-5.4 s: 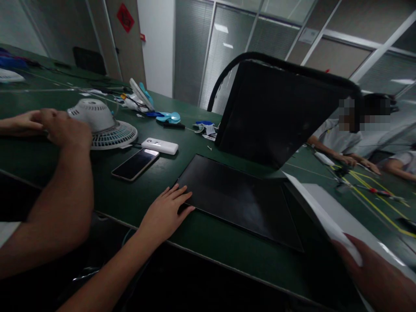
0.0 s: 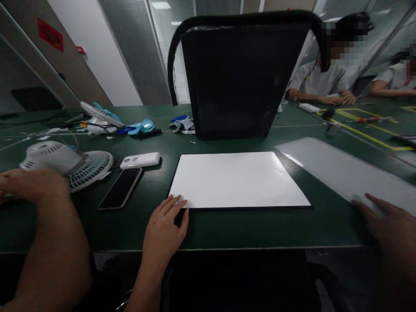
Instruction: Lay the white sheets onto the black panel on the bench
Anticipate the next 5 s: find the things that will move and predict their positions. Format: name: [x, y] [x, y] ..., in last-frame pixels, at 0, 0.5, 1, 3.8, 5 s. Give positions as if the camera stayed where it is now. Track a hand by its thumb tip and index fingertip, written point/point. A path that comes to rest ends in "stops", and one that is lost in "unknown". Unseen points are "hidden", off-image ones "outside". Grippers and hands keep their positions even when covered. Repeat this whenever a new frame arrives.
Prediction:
translucent white film sheet: [344, 173] [309, 171] [264, 167] hidden hidden
translucent white film sheet: hidden hidden [356, 174] [227, 182] [218, 193]
left hand: [186, 210]/[188, 202] [188, 211]/[192, 204] [186, 210]/[189, 204] [181, 209]/[170, 190] [181, 209]/[184, 203]

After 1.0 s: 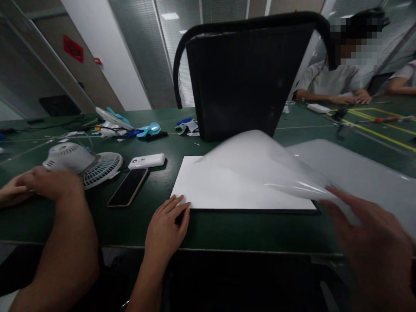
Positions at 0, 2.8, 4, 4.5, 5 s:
translucent white film sheet: [364, 178] [225, 182] [214, 191] stops
left hand: [187, 210]/[191, 205] [182, 209]/[173, 190] [183, 209]/[186, 203] [182, 210]/[186, 204] [182, 209]/[182, 197]
right hand: [316, 205]/[319, 190] [304, 212]/[295, 191] unknown

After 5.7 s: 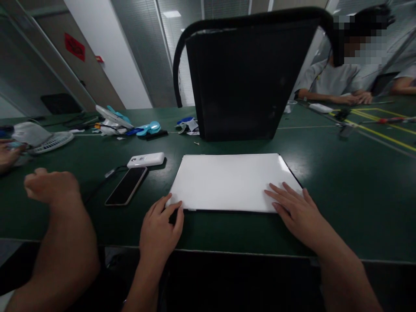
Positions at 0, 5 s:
translucent white film sheet: [234, 182] [306, 169]
left hand: [180, 208]/[181, 203] [219, 261]/[227, 229]

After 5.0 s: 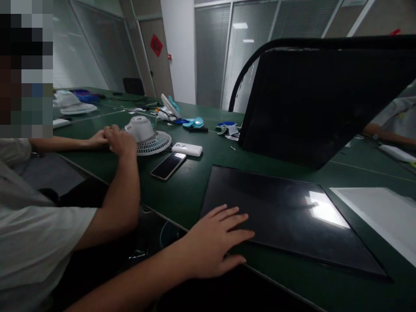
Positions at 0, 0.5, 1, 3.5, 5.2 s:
translucent white film sheet: hidden hidden [391, 217] [298, 189] [267, 202]
translucent white film sheet: [384, 217] [365, 220] [287, 201] [249, 196] hidden
left hand: [244, 266]/[258, 241] [214, 219]/[226, 209] [210, 213]/[202, 177] [210, 207]/[198, 177] [211, 209]/[208, 192]

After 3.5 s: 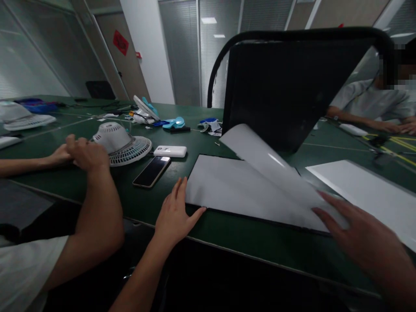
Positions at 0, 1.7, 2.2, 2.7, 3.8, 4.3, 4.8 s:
opaque white sheet: hidden hidden [362, 194] [362, 194] [362, 194] [302, 185] [266, 180]
translucent white film sheet: [369, 192] hidden hidden [253, 185] [255, 193] stops
translucent white film sheet: [280, 173] [254, 191] [254, 191] hidden hidden hidden hidden
left hand: [201, 206]/[185, 178] [203, 207]/[198, 192] [202, 209]/[198, 194] [201, 205]/[180, 176] [203, 208]/[196, 189] [202, 208]/[198, 190] [200, 206]/[186, 179]

